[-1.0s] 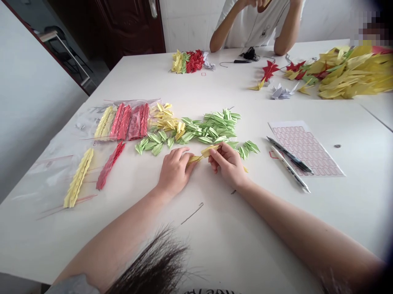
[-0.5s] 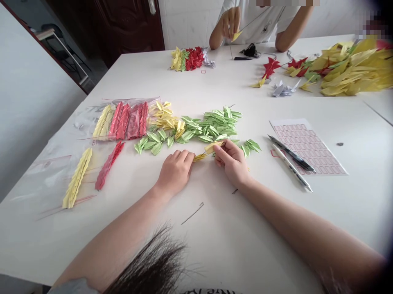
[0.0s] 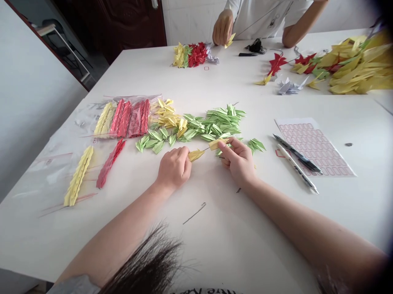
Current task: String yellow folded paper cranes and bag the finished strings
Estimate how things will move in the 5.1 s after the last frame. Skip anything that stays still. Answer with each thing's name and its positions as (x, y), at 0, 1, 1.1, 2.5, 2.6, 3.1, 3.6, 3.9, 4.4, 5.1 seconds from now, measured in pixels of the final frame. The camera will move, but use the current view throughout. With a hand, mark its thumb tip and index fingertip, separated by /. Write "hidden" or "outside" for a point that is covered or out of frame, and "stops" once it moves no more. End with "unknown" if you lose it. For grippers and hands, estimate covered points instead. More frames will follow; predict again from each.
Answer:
string of yellow paper cranes: (193, 156) (186, 148) (186, 147) (194, 156) (193, 155) (193, 158) (191, 158) (191, 156) (194, 158) (191, 154)
left hand: (184, 158)/(189, 160) (189, 151)/(185, 147) (188, 150)/(185, 145) (197, 159)/(196, 149) (196, 158)/(195, 151) (188, 157)/(191, 156) (188, 158)/(190, 158) (188, 155)/(189, 157) (203, 163)/(196, 156) (195, 154)/(192, 153)
right hand: (218, 142)/(225, 151) (212, 146)/(209, 151) (214, 144)/(209, 151) (207, 152)/(210, 156) (208, 151)/(211, 155) (202, 160)/(207, 158) (203, 158)/(207, 160) (205, 157)/(208, 160) (216, 149)/(216, 155) (212, 151)/(210, 153)

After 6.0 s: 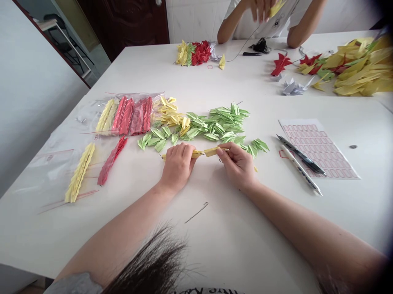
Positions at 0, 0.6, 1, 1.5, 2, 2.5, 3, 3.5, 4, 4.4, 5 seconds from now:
right hand: (218, 149)/(215, 153) (216, 148)/(213, 153) (216, 148)/(214, 154) (214, 152)/(211, 155) (214, 153)/(212, 156) (212, 153)/(210, 156) stops

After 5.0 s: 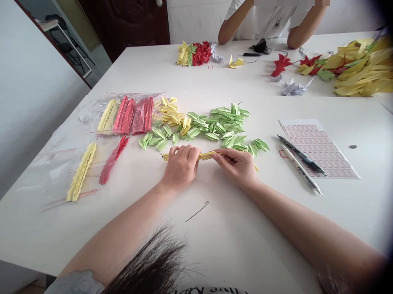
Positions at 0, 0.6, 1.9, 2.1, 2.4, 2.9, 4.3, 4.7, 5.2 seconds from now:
string of yellow paper cranes: (201, 156) (201, 156) (204, 158) (208, 158) (208, 157) (208, 159) (203, 153) (201, 154) (200, 156)
left hand: (195, 156)/(199, 156) (195, 157)/(199, 156) (206, 161)/(201, 155) (207, 162)/(206, 154) (206, 161)/(207, 154) (205, 162)/(208, 158) (203, 159)/(202, 149) (199, 157)/(200, 150) (202, 159)/(201, 150)
right hand: (212, 154)/(208, 155) (212, 156)/(207, 157) (214, 150)/(222, 158) (218, 146)/(228, 160) (218, 149)/(218, 151) (222, 143)/(221, 154) (221, 146)/(220, 149) (218, 148)/(219, 149) (214, 151)/(213, 153)

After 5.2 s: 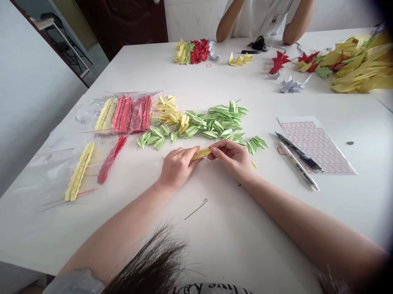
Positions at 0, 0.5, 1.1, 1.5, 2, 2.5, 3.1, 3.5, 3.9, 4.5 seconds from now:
string of yellow paper cranes: (198, 154) (193, 152) (194, 153) (197, 153) (198, 166) (192, 170) (190, 173) (189, 175) (204, 158) (201, 155)
left hand: (200, 157)/(199, 148) (198, 153)/(197, 147) (199, 153)/(197, 148) (201, 156)/(199, 146) (188, 143)/(202, 161) (201, 154)/(211, 171) (188, 142)/(209, 170) (193, 144)/(210, 169) (205, 159)/(210, 161) (206, 155)/(207, 157)
right hand: (211, 149)/(211, 151) (206, 152)/(206, 152) (227, 141)/(226, 148) (207, 152)/(209, 141) (218, 147)/(215, 145) (212, 150)/(209, 150) (206, 158)/(197, 152) (206, 153)/(202, 150) (223, 139)/(222, 136) (219, 145)/(217, 135)

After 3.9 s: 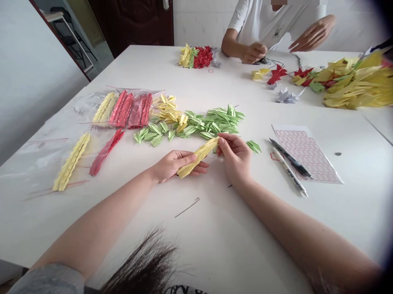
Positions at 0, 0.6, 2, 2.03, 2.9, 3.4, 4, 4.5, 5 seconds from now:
string of yellow paper cranes: (198, 157) (197, 153) (197, 157) (197, 157) (189, 168) (186, 170) (184, 166) (182, 166) (180, 168)
left hand: (199, 157)/(204, 160) (201, 153)/(202, 157) (202, 159)/(202, 163) (202, 159)/(202, 163) (200, 155)/(196, 160) (197, 157)/(194, 162) (194, 151)/(189, 157) (200, 157)/(195, 158) (197, 158)/(195, 161)
right hand: (218, 139)/(218, 137) (214, 144)/(213, 135) (203, 149)/(203, 157) (203, 149)/(204, 158) (198, 154)/(204, 160) (196, 156)/(201, 159) (199, 153)/(200, 158) (198, 158)/(199, 150) (199, 157)/(194, 151)

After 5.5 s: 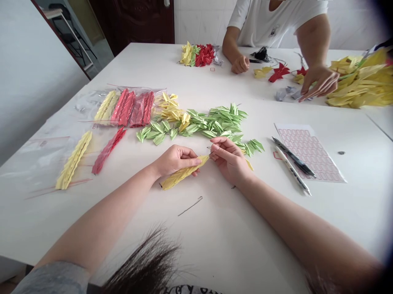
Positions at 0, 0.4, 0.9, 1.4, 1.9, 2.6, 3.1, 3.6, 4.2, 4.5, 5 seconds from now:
string of yellow paper cranes: (184, 172) (184, 173) (184, 173) (182, 148) (163, 149) stops
small bunch of yellow paper cranes: hidden hidden hidden (240, 161) (240, 161) (215, 169) (213, 168) (208, 160) (200, 152) (205, 152) (202, 150)
small bunch of yellow paper cranes: (249, 164) (249, 164) (249, 164) (249, 164) (249, 162) (232, 168) (234, 168) (279, 147) (246, 172) (249, 171) (249, 171)
left hand: (204, 162)/(199, 167) (206, 162)/(199, 166) (205, 160)/(196, 162) (185, 144)/(188, 144) (208, 168)/(214, 159) (215, 172)/(211, 168) (213, 170)/(220, 162) (207, 160)/(207, 159) (205, 156)/(202, 155) (206, 154)/(201, 153) (202, 154)/(200, 152)
right hand: (213, 146)/(212, 142) (215, 146)/(212, 148) (228, 135)/(224, 131) (248, 150)/(252, 152) (239, 164)/(243, 160) (222, 169)/(224, 175) (229, 170)/(221, 174) (269, 152)/(265, 155) (239, 174)/(240, 180) (227, 166)/(228, 167) (204, 163)/(203, 160)

